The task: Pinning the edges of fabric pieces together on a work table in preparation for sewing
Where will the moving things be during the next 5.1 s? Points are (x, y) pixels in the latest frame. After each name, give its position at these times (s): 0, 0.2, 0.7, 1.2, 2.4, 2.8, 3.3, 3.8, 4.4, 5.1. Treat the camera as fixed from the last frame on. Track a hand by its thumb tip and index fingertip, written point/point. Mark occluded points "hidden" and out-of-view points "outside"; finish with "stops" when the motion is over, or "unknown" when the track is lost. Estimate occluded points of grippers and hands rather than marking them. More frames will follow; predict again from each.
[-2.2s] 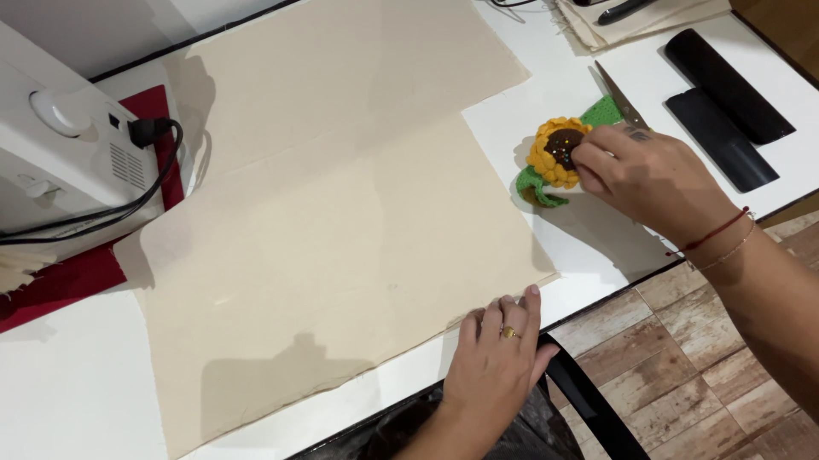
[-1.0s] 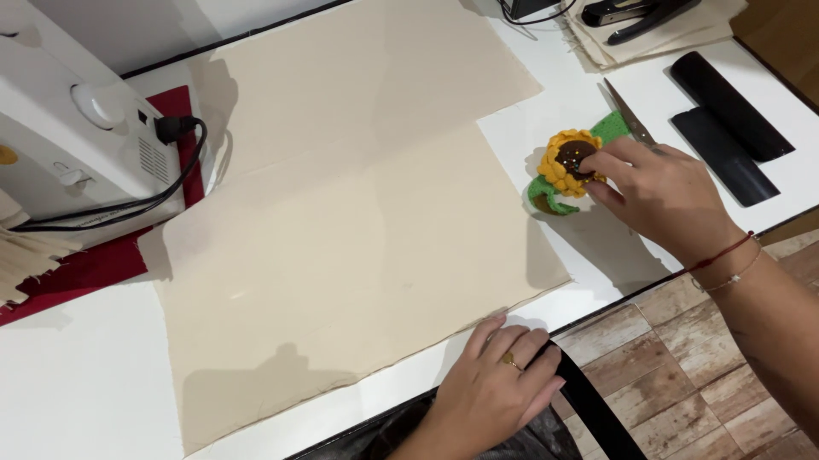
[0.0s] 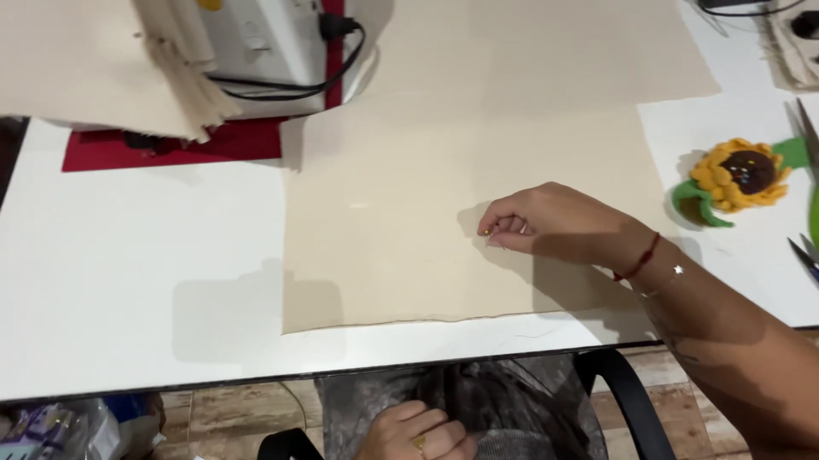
beige fabric: (480, 147) (480, 147) (480, 147) (458, 177) (455, 189) (456, 192) (457, 187) (462, 189) (466, 190) (485, 167)
dark green-headed sewing pin: (488, 234) (467, 239) stops
left hand: (478, 432)/(473, 444) (428, 445)/(418, 436) (333, 378)/(327, 351) (316, 353)/(305, 332) (296, 314)/(281, 324) (299, 312)/(278, 324) (286, 364)/(298, 321) (373, 398)/(314, 317) (376, 418)/(354, 316) (375, 415)/(377, 309)
right hand: (497, 240)/(484, 241) (486, 228)/(475, 220) (369, 353)/(353, 339) (342, 335)/(333, 328) (328, 320)/(346, 316) (329, 318)/(352, 317) (328, 321)/(350, 315) (349, 317)/(365, 316) (369, 317)/(395, 320) (487, 243)/(486, 236)

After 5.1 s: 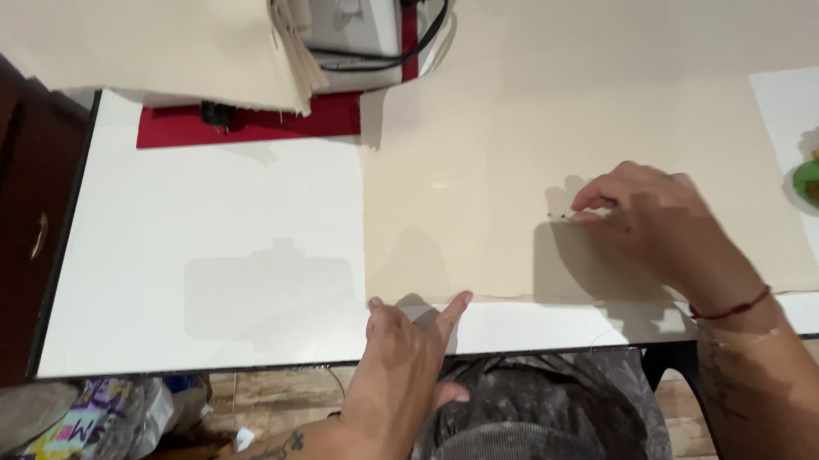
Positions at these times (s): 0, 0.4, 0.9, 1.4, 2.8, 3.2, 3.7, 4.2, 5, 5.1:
beige fabric: (569, 141) (568, 134) (564, 146) (560, 146) (556, 161) (554, 166) stops
dark green-headed sewing pin: (561, 221) (506, 238) (437, 259) (443, 255) (461, 304) (457, 304) (446, 304) (449, 300) (439, 307) (444, 305)
left hand: (462, 398)/(465, 290) (462, 395)/(464, 290) (464, 394)/(467, 295) (463, 390)/(467, 295) (455, 377)/(420, 299) (460, 379)/(415, 298) (466, 374)/(420, 305) (474, 363)/(439, 305) (424, 357)/(384, 310) (420, 355)/(383, 310)
right hand: (584, 222)/(579, 215) (557, 207)/(553, 221) (448, 257)/(436, 256) (456, 256)/(453, 256) (476, 298)/(480, 317) (478, 301)/(471, 310) (465, 297)/(449, 302) (470, 291)/(454, 299) (473, 335)/(452, 308) (475, 336)/(457, 300)

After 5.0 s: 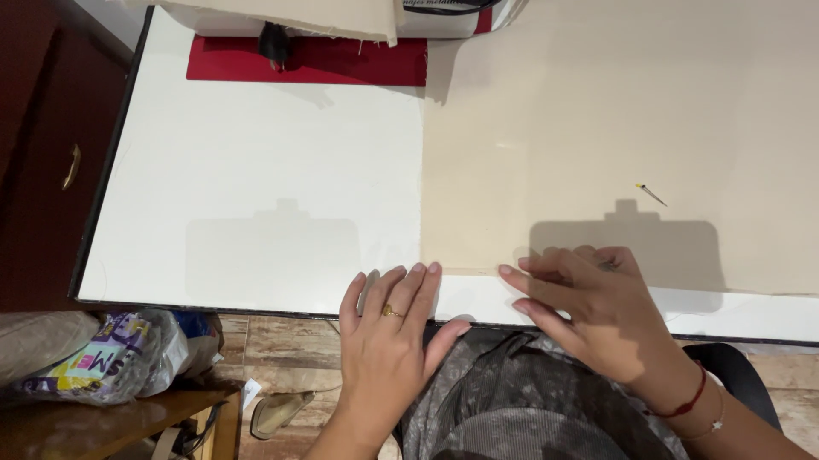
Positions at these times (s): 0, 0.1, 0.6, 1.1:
beige fabric: (627, 141) (628, 140) (627, 133) (646, 137)
left hand: (471, 320)/(435, 267) (467, 317)/(434, 267) (518, 340)/(489, 268) (565, 339)/(543, 274)
right hand: (521, 303)/(506, 273) (523, 306)/(510, 266) (559, 294)/(560, 268) (566, 271)/(579, 270)

